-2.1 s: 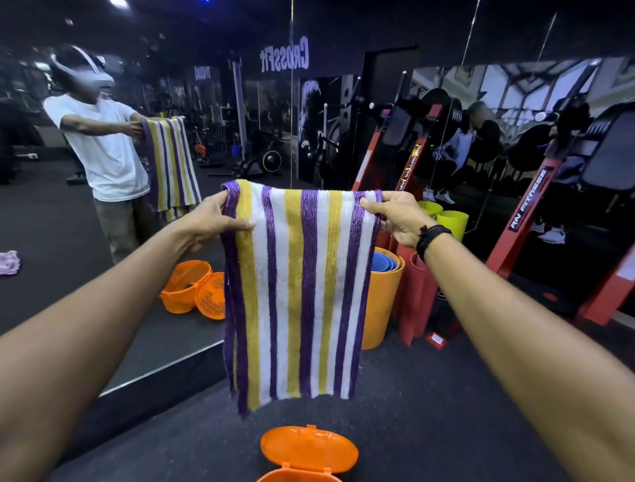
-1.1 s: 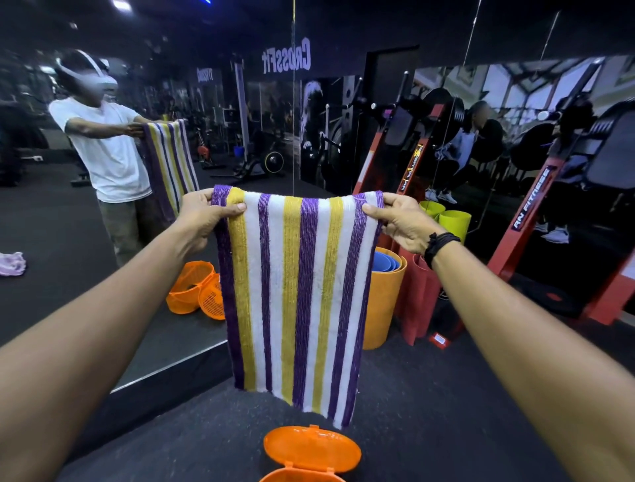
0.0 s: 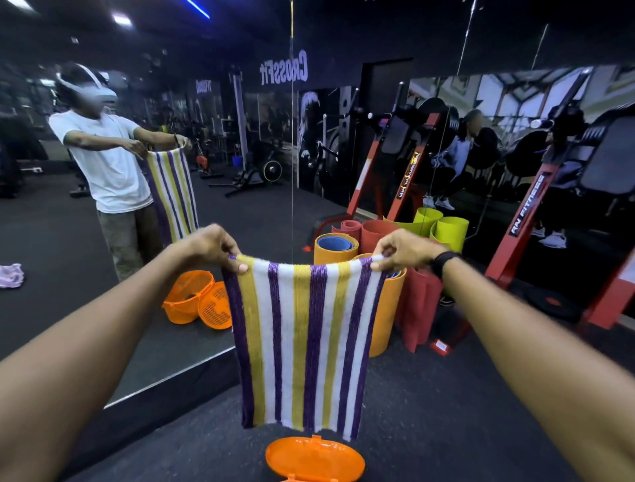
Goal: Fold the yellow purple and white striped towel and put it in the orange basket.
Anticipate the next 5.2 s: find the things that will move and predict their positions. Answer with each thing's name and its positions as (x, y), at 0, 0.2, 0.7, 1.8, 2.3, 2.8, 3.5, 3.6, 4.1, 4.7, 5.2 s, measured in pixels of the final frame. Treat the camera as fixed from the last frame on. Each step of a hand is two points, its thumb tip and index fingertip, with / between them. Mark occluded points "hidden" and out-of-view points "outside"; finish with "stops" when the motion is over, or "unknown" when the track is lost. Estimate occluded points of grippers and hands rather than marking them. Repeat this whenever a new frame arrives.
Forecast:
yellow, purple and white striped towel: (303, 343) (305, 243) (318, 316) (309, 287) (311, 288) (312, 300) (303, 252) (296, 240) (308, 240) (354, 302) (351, 388)
left hand: (247, 269)/(242, 261) (265, 192)/(244, 175) (273, 261)/(272, 261) (252, 242)/(239, 216) (253, 246)/(250, 254) (288, 244)/(288, 247) (271, 193)/(280, 187) (253, 187)/(262, 180) (236, 214)/(243, 216) (261, 286)/(256, 278) (261, 365)/(256, 360)
right hand: (369, 267)/(375, 261) (376, 192)/(372, 182) (366, 235)/(360, 248) (362, 247)/(376, 225) (368, 256)/(374, 249) (311, 244)/(328, 235) (336, 294)/(326, 265) (343, 289)/(335, 271) (351, 230)/(343, 233) (343, 276)/(348, 270) (346, 368)/(355, 360)

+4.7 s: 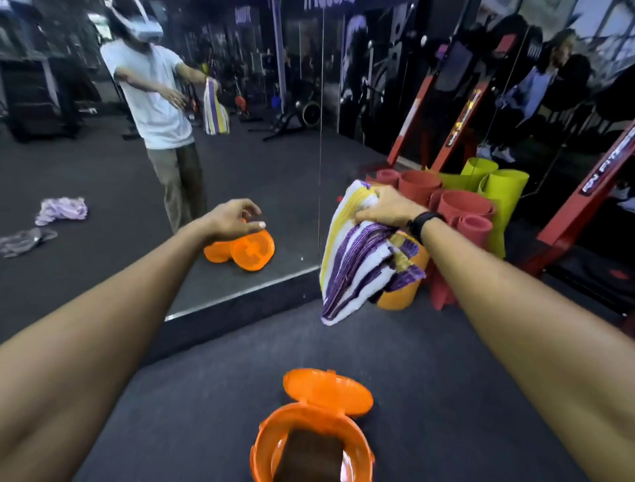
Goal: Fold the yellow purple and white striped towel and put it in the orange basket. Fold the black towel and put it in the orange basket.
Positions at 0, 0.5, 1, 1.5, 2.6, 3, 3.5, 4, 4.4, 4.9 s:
yellow, purple and white striped towel: (362, 253) (358, 339) (330, 420) (302, 436) hidden hidden hidden hidden hidden hidden
left hand: (263, 230)/(259, 221) (271, 307)/(268, 303) (274, 379)/(274, 374) (284, 408)/(284, 401) (249, 131)/(231, 110) (98, 126)/(60, 92) outside unknown
right hand: (351, 224)/(359, 218) (355, 320)/(366, 313) (336, 417)/(339, 404) (332, 421)/(338, 407) (333, 121)/(341, 106) (225, 110)/(232, 86) outside unknown

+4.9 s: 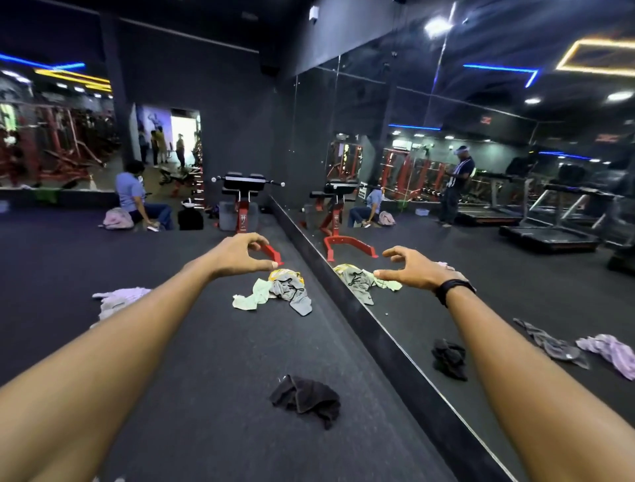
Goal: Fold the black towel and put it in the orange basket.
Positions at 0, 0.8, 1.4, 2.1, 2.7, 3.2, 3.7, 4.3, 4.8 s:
black towel: (307, 399) (307, 399) (307, 399) (307, 399) (306, 393) (319, 335) (354, 253) (403, 240) (416, 321)
left hand: (279, 267)/(271, 248) (282, 226)/(280, 220) (296, 266)/(294, 264) (291, 356)/(292, 355) (287, 370)/(287, 370) (311, 305)/(312, 304) (350, 221)/(352, 217) (394, 195)/(402, 191) (446, 240)/(469, 236)
right hand: (373, 275)/(382, 257) (324, 226)/(331, 220) (323, 270)/(330, 269) (298, 382)/(302, 382) (304, 395)/(304, 393) (338, 319)/(338, 321) (377, 222)/(381, 224) (432, 190)/(438, 199) (491, 247)/(485, 260)

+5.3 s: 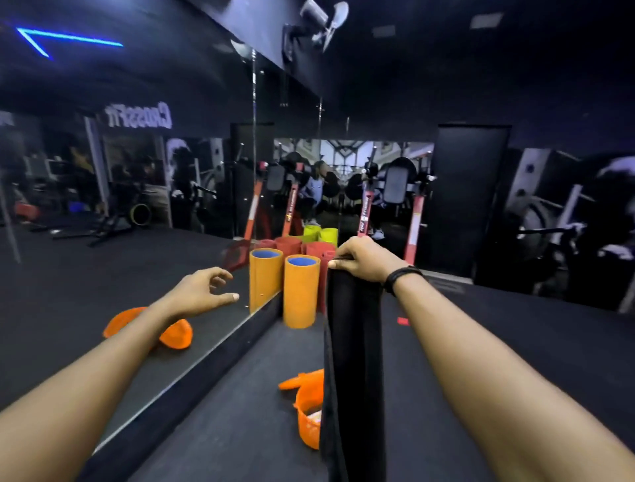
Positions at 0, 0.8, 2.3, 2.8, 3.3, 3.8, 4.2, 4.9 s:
black towel: (354, 378) (378, 292) (352, 256) (352, 249) (351, 254) stops
left hand: (243, 299)/(237, 281) (348, 247)/(343, 246) (349, 221)/(341, 226) (336, 216)/(336, 224) (336, 220)/(338, 222) (340, 219)/(339, 221) (337, 219)/(337, 221) (338, 225)/(338, 223)
right hand: (333, 265)/(350, 271) (376, 231)/(391, 236) (351, 224)/(354, 227) (356, 226)/(356, 222) (343, 222)/(345, 220) (344, 222)/(340, 221) (341, 224)/(341, 222) (343, 228)/(342, 224)

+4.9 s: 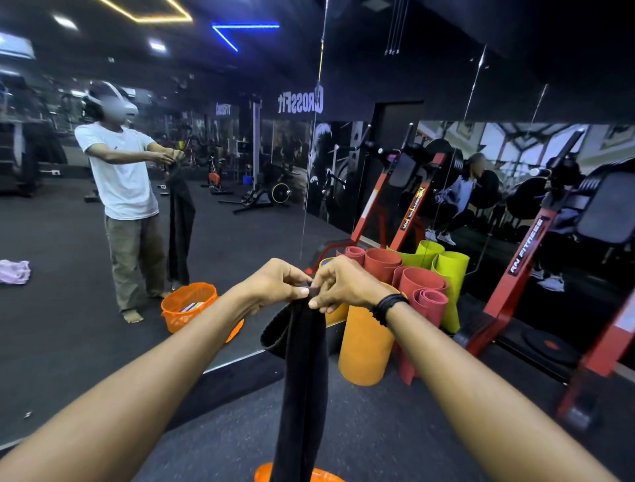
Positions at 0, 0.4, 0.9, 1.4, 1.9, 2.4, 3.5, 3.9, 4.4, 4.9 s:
black towel: (302, 388) (302, 369) (286, 362) (309, 391) (329, 352) (325, 375) (308, 348) (315, 352) (312, 353) (310, 355)
left hand: (306, 293)/(315, 286) (273, 264)/(287, 268) (238, 239)/(243, 241) (268, 277)/(265, 280) (305, 239)/(309, 258) (297, 292)/(296, 284) (270, 271)/(273, 265) (268, 264)/(270, 260) (272, 271)/(266, 263) (268, 284)/(263, 267)
right hand: (310, 306)/(314, 295) (348, 342)/(356, 331) (350, 264)/(359, 273) (372, 299)/(375, 294) (389, 255)/(382, 254) (382, 288)/(375, 285) (359, 282)/(354, 274) (372, 266)/(368, 269) (372, 285)/(372, 274) (372, 290)/(374, 275)

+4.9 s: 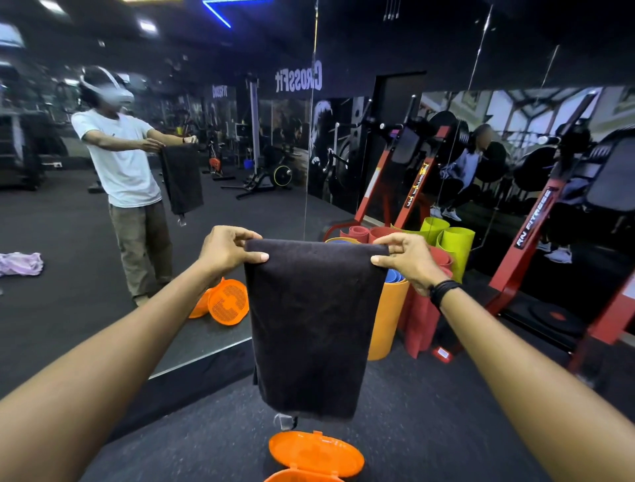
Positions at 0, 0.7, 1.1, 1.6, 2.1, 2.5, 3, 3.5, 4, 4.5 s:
black towel: (313, 326) (325, 257) (316, 311) (318, 299) (316, 281) (309, 293) (314, 304) (360, 326) (358, 391) (345, 468)
left hand: (269, 259)/(263, 243) (285, 203)/(285, 196) (267, 231)/(270, 240) (276, 259)/(260, 236) (274, 255)/(265, 251) (276, 256)/(270, 250) (278, 289)/(267, 283) (286, 311)/(272, 296) (276, 378)/(267, 367) (277, 441)/(273, 432)
right hand: (372, 262)/(374, 247) (391, 189)/(386, 192) (362, 252)/(358, 257) (360, 263)/(377, 234) (364, 254)/(363, 242) (355, 274)/(352, 264) (355, 285)/(354, 274) (355, 302)/(361, 300) (359, 372)/(364, 370) (348, 463)/(354, 460)

